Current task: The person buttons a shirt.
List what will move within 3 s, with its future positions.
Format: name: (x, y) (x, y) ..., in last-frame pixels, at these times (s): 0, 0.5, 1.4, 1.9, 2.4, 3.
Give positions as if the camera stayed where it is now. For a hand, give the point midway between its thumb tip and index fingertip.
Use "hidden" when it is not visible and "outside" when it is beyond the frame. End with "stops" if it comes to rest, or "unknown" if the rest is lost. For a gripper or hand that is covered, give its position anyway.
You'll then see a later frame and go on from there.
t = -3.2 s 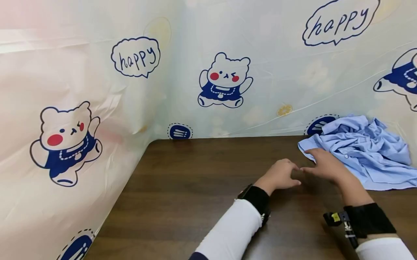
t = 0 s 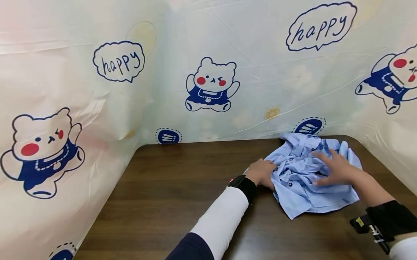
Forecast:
light blue short-sleeved shirt: (308, 173) (302, 176) (273, 185) (257, 188) (244, 190) (228, 189)
left hand: (272, 178) (272, 178) (248, 192) (235, 196) (221, 201) (207, 201)

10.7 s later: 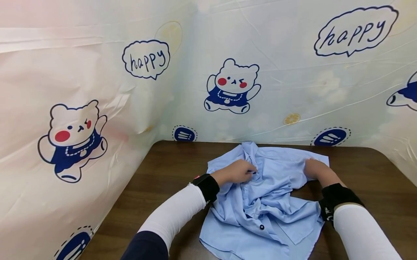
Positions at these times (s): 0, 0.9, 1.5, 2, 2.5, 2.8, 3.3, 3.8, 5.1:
light blue short-sleeved shirt: (264, 199) (261, 197) (255, 194) (255, 194) (256, 195) (256, 195) (253, 198) (252, 200) (254, 196)
left hand: (247, 171) (214, 162) (190, 160) (191, 161) (195, 157) (210, 216) (201, 254) (198, 249) (210, 173)

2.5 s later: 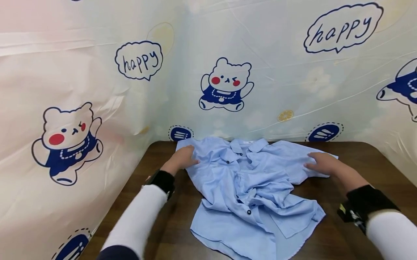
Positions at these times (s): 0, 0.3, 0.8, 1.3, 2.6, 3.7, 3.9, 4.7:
left hand: (191, 157) (206, 213) (198, 251) (195, 246) (206, 172) (203, 180) (201, 184) (200, 171)
right hand: (299, 163) (290, 203) (287, 245) (273, 257) (274, 175) (281, 184) (283, 185) (290, 177)

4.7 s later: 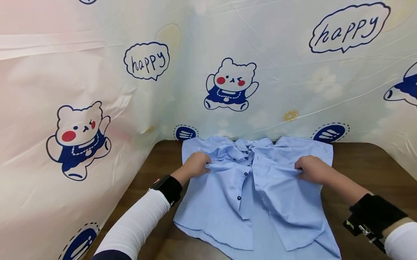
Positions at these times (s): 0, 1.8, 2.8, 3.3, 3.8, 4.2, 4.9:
left hand: (204, 169) (201, 214) unknown
right hand: (294, 176) (300, 219) (301, 180) (301, 181) unknown

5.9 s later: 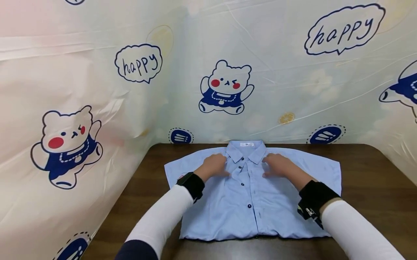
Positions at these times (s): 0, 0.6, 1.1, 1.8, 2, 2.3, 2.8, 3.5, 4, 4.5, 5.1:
light blue short-sleeved shirt: (252, 191) (252, 191) (252, 191) (249, 200) stops
left hand: (222, 170) (213, 190) (212, 191) (226, 164) unknown
right hand: (257, 168) (266, 188) (266, 189) (243, 166) (240, 169) (242, 169) (244, 166) (244, 158) (241, 160) (239, 163) (239, 166)

